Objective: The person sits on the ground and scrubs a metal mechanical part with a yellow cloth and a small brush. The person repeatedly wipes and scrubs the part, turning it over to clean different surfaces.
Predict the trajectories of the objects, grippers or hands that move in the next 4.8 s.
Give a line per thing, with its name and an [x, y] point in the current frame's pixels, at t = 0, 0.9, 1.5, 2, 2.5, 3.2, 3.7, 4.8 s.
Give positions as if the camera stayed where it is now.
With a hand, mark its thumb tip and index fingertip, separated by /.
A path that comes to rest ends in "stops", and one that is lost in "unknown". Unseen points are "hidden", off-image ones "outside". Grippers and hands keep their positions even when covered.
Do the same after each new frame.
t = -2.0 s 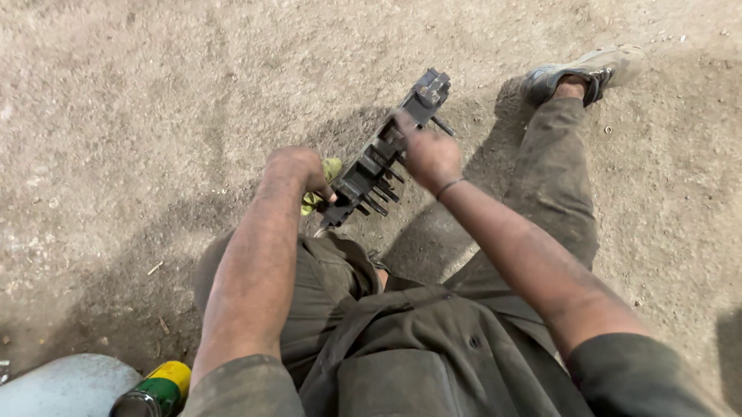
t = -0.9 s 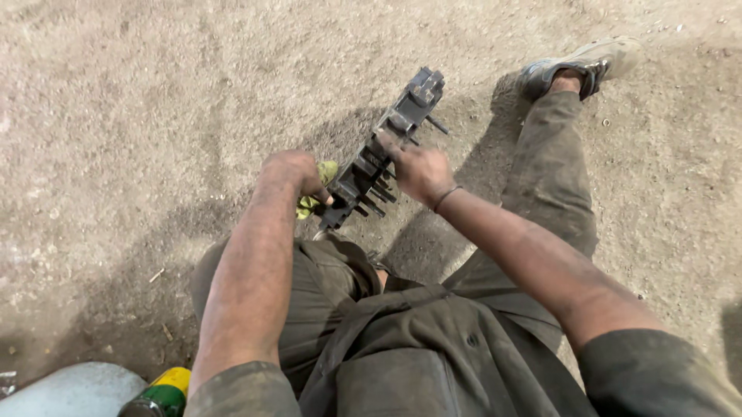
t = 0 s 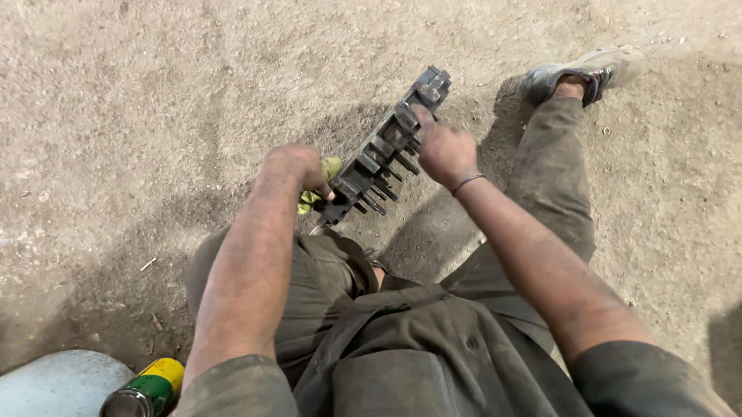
small yellow-handled brush tool: [431, 144] [460, 114] [461, 115] [456, 109] [455, 106] [454, 113] [453, 109] [438, 191]
left hand: [330, 199]/[310, 192] [320, 189]/[313, 192] [318, 189]/[314, 191] [319, 191]/[314, 193] [319, 191]/[315, 189] [319, 191]/[315, 192] [318, 189]/[315, 190] [321, 199]/[314, 188]
right hand: [439, 140]/[422, 108] [424, 112]/[408, 110] [427, 120]/[418, 117] [429, 116]/[423, 123] [426, 112]/[414, 109] [428, 120]/[417, 125] [416, 109]/[408, 114] [433, 171]/[429, 172]

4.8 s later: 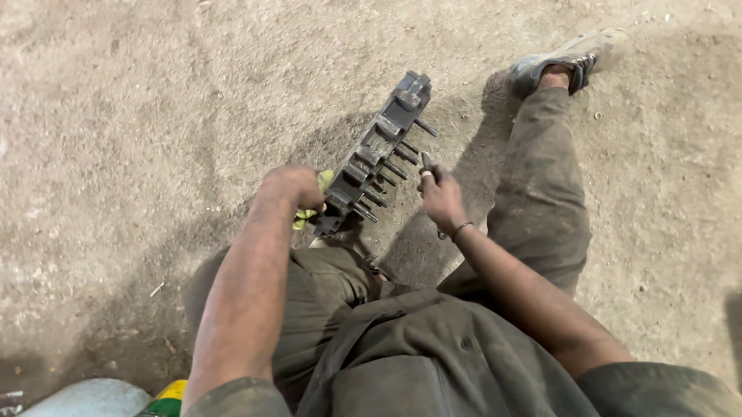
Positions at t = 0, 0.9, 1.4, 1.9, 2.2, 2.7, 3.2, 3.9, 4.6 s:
dark metal engine part with studs: [373, 154] [400, 137] [392, 151] [387, 146] [384, 144] [379, 162] [376, 162] [379, 159] [374, 155]
yellow cloth: [315, 197] [358, 164] [345, 165] [346, 160] [335, 166] [370, 193] [369, 191] [369, 186] [364, 183]
small yellow-handled brush tool: [432, 191] [404, 195] [446, 233] [460, 164] [468, 126] [438, 156] [439, 156] [431, 161] [428, 150]
left hand: [317, 207]/[310, 197] [397, 148]/[374, 150] [404, 147]/[382, 145] [382, 176]/[388, 142] [375, 172]/[379, 153] [371, 210]/[365, 177] [375, 208]/[361, 174] [374, 202]/[369, 164] [361, 200]/[360, 163]
right hand: [426, 173]/[422, 174] [390, 185]/[384, 186] [432, 229]/[423, 226] outside [456, 125]/[459, 132] [433, 154]/[432, 155] [429, 152]/[433, 167] [426, 157]/[424, 154] [423, 148]/[421, 146]

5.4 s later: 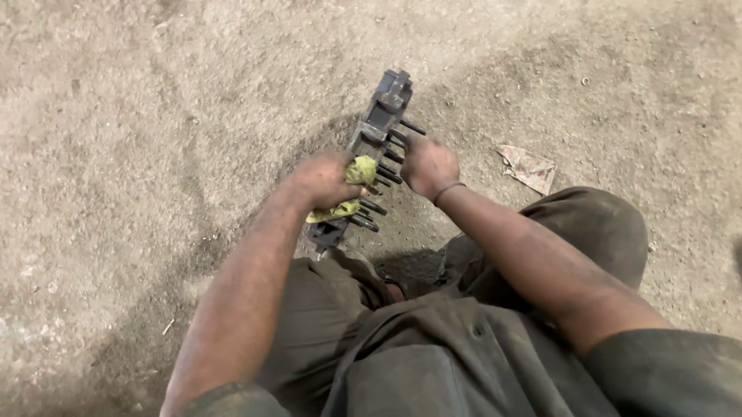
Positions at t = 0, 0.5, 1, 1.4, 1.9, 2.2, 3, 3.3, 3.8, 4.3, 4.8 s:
left hand: [363, 196]/[351, 175] [361, 198]/[345, 174] [362, 195]/[345, 175] [358, 193]/[343, 169] [357, 192]/[341, 173] [358, 192]/[342, 170] [359, 191]/[343, 171] [360, 192]/[344, 171] [358, 190]/[341, 166] [355, 190]/[340, 167] [356, 187]/[340, 154]
right hand: [412, 151]/[408, 150] [414, 151]/[411, 151] [410, 157]/[406, 156] [407, 150]/[409, 157] [403, 151]/[398, 153] [407, 145]/[405, 145] [400, 144]/[399, 140] [397, 144]/[389, 134] [396, 142]/[386, 134] [393, 147]/[384, 137] [391, 150]/[386, 141]

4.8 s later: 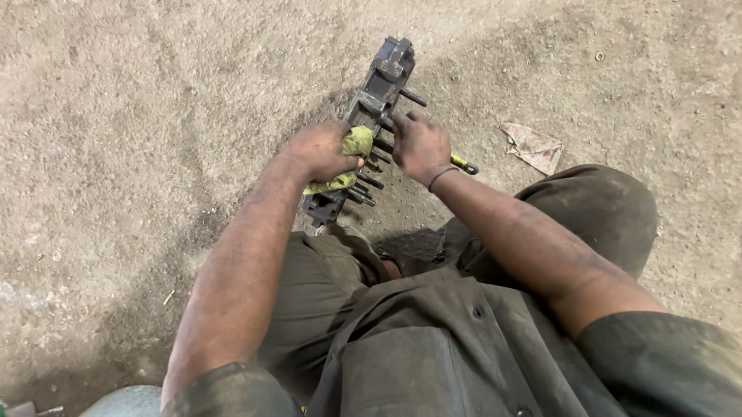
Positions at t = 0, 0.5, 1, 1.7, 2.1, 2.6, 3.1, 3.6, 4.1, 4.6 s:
yellow cloth: [347, 155] [345, 159] [333, 154] stops
small yellow-handled brush tool: [434, 147] [436, 159] [430, 162] [410, 167] [416, 168] [407, 162] [433, 154] [418, 164] [428, 163] [408, 161]
left hand: [359, 166]/[343, 132] [357, 166]/[345, 138] [341, 159]/[329, 144] [334, 161]/[320, 142] stops
right hand: [397, 128]/[392, 119] [397, 155]/[387, 134] [398, 159]/[388, 132] [385, 151]/[378, 142] [384, 154]/[382, 144] [377, 156]/[386, 164] [397, 145]/[399, 142] [394, 162]/[392, 149] [400, 153]/[396, 136] [389, 152]/[387, 147]

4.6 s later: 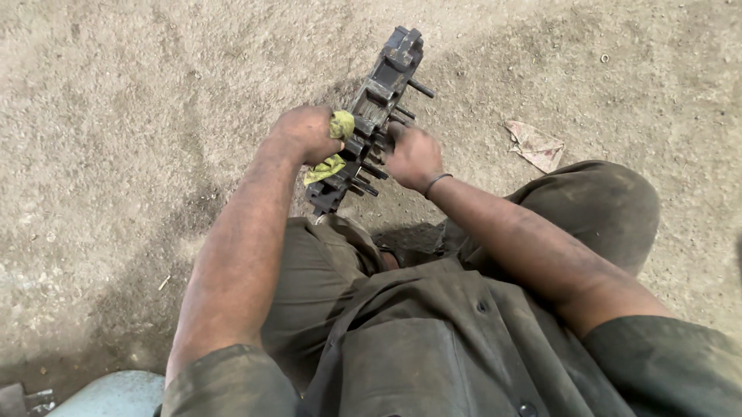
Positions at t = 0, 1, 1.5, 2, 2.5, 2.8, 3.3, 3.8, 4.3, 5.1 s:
yellow cloth: [334, 147] [335, 145] [355, 143] [339, 148] [330, 151] stops
small yellow-handled brush tool: [410, 155] [411, 165] [424, 172] [431, 138] [434, 140] [419, 141] [423, 139] [428, 114] [416, 104] [414, 101]
left hand: [334, 149]/[324, 133] [347, 146]/[328, 131] [378, 136]/[364, 138] [347, 163]/[329, 147] [340, 164]/[321, 156] [340, 165]/[318, 155] [338, 164]/[319, 154] [334, 167]/[318, 161] [328, 161]/[320, 159] [329, 162]/[318, 158]
right hand: [392, 146]/[390, 141] [390, 162]/[393, 162] [393, 150]/[383, 150] [411, 128]/[410, 122] [416, 124]/[408, 120] [400, 126]/[392, 128] [381, 129]/[380, 133] [398, 119]/[368, 122] [373, 119]/[368, 123] [371, 117]/[365, 117]

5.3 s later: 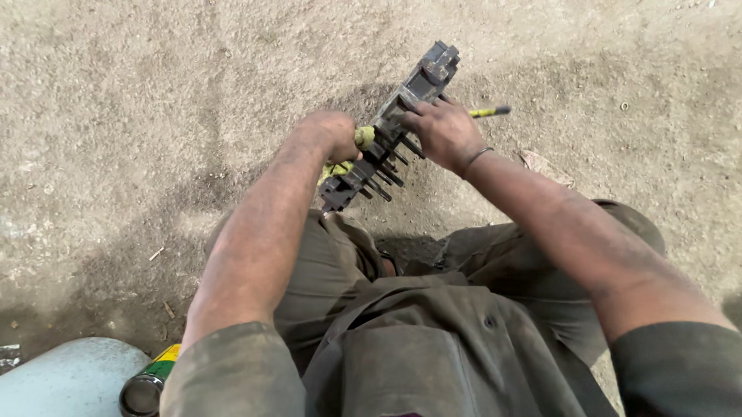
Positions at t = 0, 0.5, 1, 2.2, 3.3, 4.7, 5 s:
small yellow-handled brush tool: [457, 116] [451, 109] [444, 110] [452, 125] [443, 167] [414, 198] [409, 202]
right hand: [410, 121]/[394, 117] [415, 122]/[397, 123] [414, 118]/[402, 125] [395, 130]/[394, 126] [431, 164]/[421, 160] [404, 156]/[406, 168] [406, 158]/[402, 167]

